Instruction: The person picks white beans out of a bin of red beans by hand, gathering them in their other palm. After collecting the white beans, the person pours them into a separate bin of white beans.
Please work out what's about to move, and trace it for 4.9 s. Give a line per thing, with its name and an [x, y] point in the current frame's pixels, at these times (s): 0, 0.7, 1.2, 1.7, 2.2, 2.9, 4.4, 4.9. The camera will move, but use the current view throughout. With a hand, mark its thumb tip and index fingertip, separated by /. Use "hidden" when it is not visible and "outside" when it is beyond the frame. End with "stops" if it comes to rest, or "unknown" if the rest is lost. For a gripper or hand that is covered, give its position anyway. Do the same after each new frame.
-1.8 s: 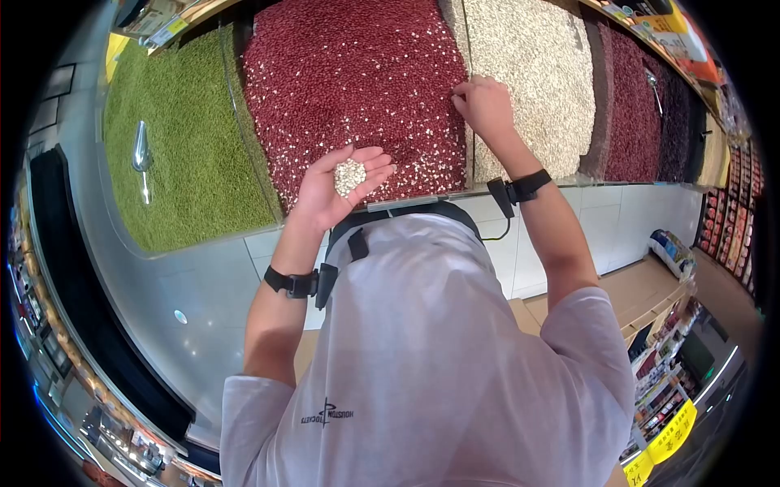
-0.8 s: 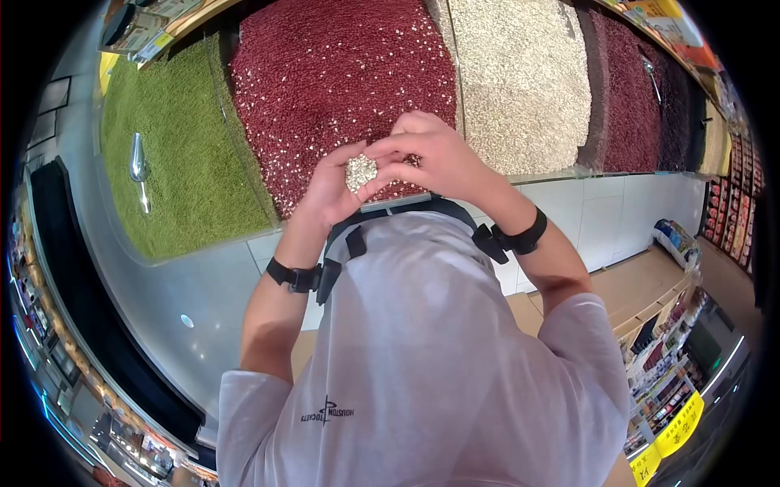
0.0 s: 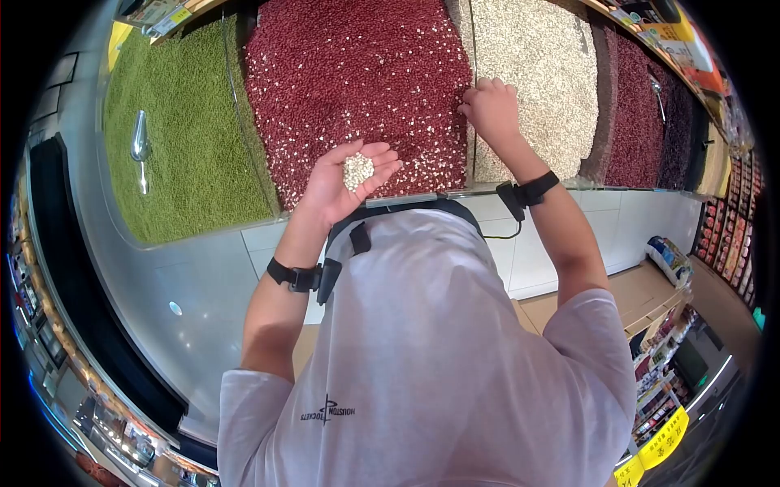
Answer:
handful of white beans: [357, 172] [362, 171] [352, 176] [349, 181] [358, 175] [335, 177] [359, 172] [351, 178]
left hand: [359, 139]/[383, 145] [364, 137]/[392, 145] [353, 144]/[375, 151] [349, 149]/[372, 155] [354, 142]/[382, 149] [331, 144]/[359, 150] [358, 141]/[386, 148] [350, 146]/[377, 152]
right hand: [463, 106]/[473, 101] [401, 142]/[398, 133] [466, 102]/[469, 96] [459, 97]/[463, 94] [387, 146]/[383, 137] [420, 89]/[420, 80] [397, 144]/[390, 134] [413, 96]/[416, 88]

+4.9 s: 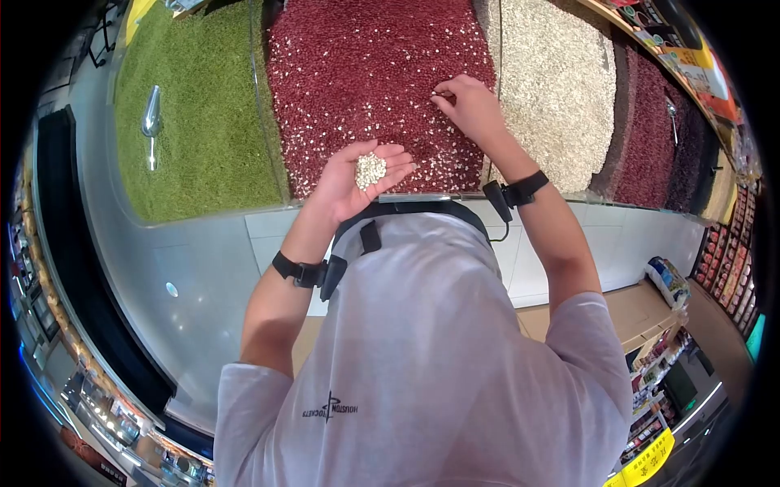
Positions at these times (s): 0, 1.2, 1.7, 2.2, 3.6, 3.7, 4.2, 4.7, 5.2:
handful of white beans: [370, 170] [369, 165] [367, 163] [371, 161] [365, 181] [364, 184] [368, 189] [371, 186] [389, 176]
left hand: [372, 138]/[398, 147] [370, 133]/[398, 143] [367, 132]/[396, 142] [371, 126]/[399, 136] [364, 151]/[385, 157] [364, 154]/[385, 160] [368, 159]/[388, 165] [372, 155]/[393, 162] [390, 146]/[413, 154]
right hand: [438, 95]/[441, 87] [453, 94]/[454, 90] [448, 93]/[452, 91] [408, 135]/[406, 127] [439, 166]/[438, 161] [440, 165]/[437, 159] [443, 144]/[440, 141] [444, 144]/[445, 144] [422, 172]/[415, 162]

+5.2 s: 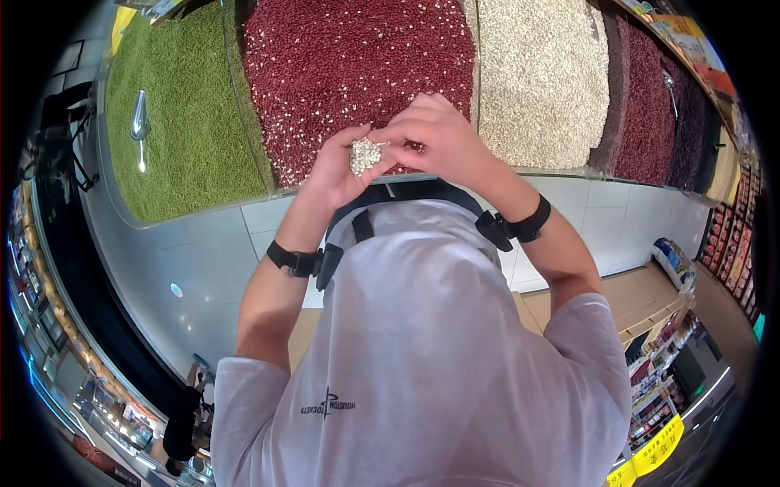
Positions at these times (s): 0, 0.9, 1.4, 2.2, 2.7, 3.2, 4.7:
handful of white beans: [364, 155] [351, 160] [346, 161] [354, 153] [360, 150] [357, 155] [349, 158]
left hand: [363, 124]/[388, 130] [349, 128]/[365, 133] [339, 127]/[362, 138] [345, 116]/[373, 128] [358, 116]/[376, 122] [355, 123]/[374, 130] [349, 127]/[366, 134]
right hand: [393, 146]/[385, 135] [433, 135]/[436, 128] [424, 136]/[424, 129] [415, 115]/[407, 104] [444, 140]/[445, 135] [437, 147]/[441, 144] [421, 152]/[424, 148]

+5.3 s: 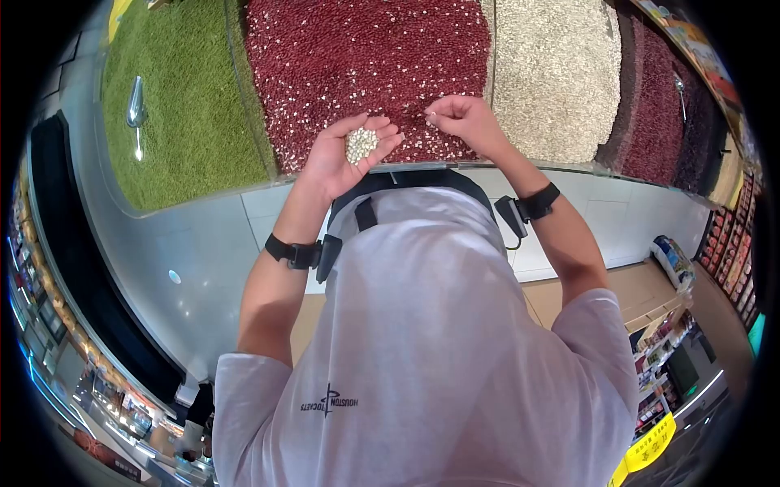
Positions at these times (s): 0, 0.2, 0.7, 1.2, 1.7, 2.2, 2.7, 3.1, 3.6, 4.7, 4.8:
handful of white beans: [361, 145] [363, 143] [380, 139] [376, 138] [378, 138] [382, 142] [379, 154] [335, 140] [297, 136] [333, 123] [334, 122]
left hand: [361, 113]/[380, 120] [364, 110]/[386, 118] [382, 105]/[405, 113] [380, 103]/[404, 107] [380, 103]/[411, 112] [381, 107]/[409, 116] [382, 119]/[404, 123] [346, 103]/[340, 122] [296, 101]/[305, 109] [337, 88]/[343, 98] [342, 88]/[348, 99]
right hand: [430, 114]/[428, 110] [430, 116]/[428, 110] [398, 129]/[394, 121] [395, 128]/[394, 124] [426, 109]/[415, 110] [417, 134]/[413, 120] [404, 149]/[410, 143] [446, 110]/[450, 102] [449, 97]/[452, 89] [454, 97]/[451, 87] [457, 95]/[453, 84]

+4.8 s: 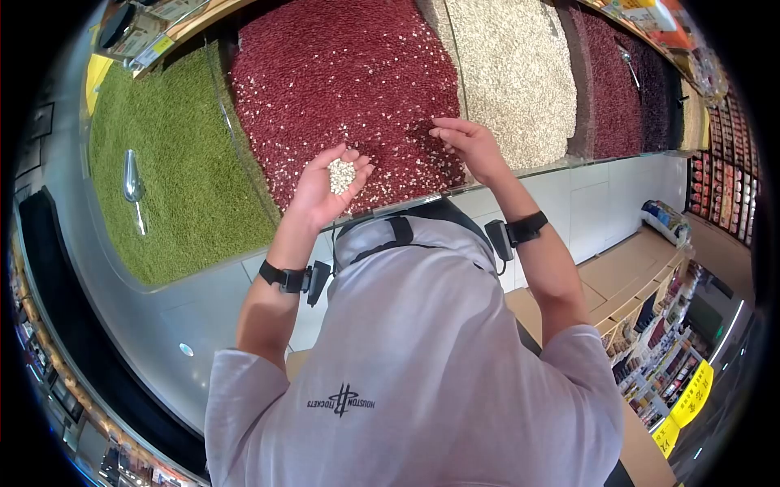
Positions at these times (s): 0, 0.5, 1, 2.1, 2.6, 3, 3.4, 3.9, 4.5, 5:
handful of white beans: [341, 175] [366, 175] [338, 182] [344, 172] [359, 170] [364, 172] [356, 178] [370, 175] [355, 179] [354, 180]
left hand: [342, 143]/[349, 152] [366, 142]/[392, 150] [339, 149]/[353, 157] [347, 140]/[360, 148] [365, 140]/[382, 148] [369, 140]/[385, 150] [358, 146]/[375, 155] [374, 143]/[394, 154] [356, 148]/[374, 158] [357, 149]/[376, 159]
right hand: [441, 131]/[434, 121] [395, 160]/[381, 149] [419, 128]/[420, 122] [429, 129]/[425, 118] [419, 135]/[412, 121] [426, 127]/[427, 121] [418, 130]/[422, 125] [406, 160]/[407, 149] [411, 128]/[414, 121] [415, 125]/[415, 121]

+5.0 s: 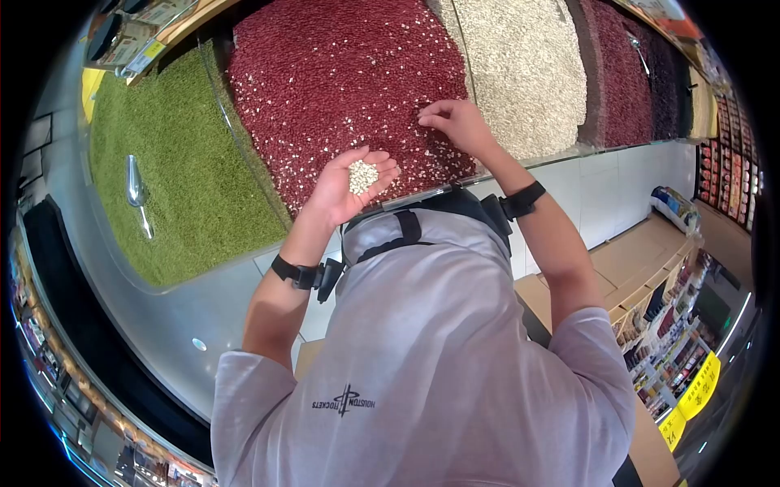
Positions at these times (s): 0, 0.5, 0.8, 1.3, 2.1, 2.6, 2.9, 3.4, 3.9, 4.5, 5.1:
handful of white beans: [362, 177] [376, 168] [379, 168] [363, 177] [362, 168] [365, 164] [345, 171] [357, 172] [345, 181] [316, 205] [314, 207]
left hand: [363, 144]/[384, 154] [381, 135]/[401, 146] [383, 134]/[401, 142] [363, 146]/[379, 154] [365, 136]/[380, 145] [370, 132]/[388, 141] [346, 141]/[362, 147] [354, 139]/[382, 148] [343, 148]/[367, 151] [311, 175]/[330, 180] [311, 176]/[327, 181]
right hand: [423, 117]/[423, 112] [433, 120]/[424, 125] [413, 129]/[407, 121] [429, 99]/[427, 90] [435, 94]/[432, 91] [413, 112]/[399, 120] [436, 93]/[427, 96] [405, 117]/[389, 129] [364, 171]/[356, 160] [389, 132]/[390, 124] [397, 129]/[398, 122]

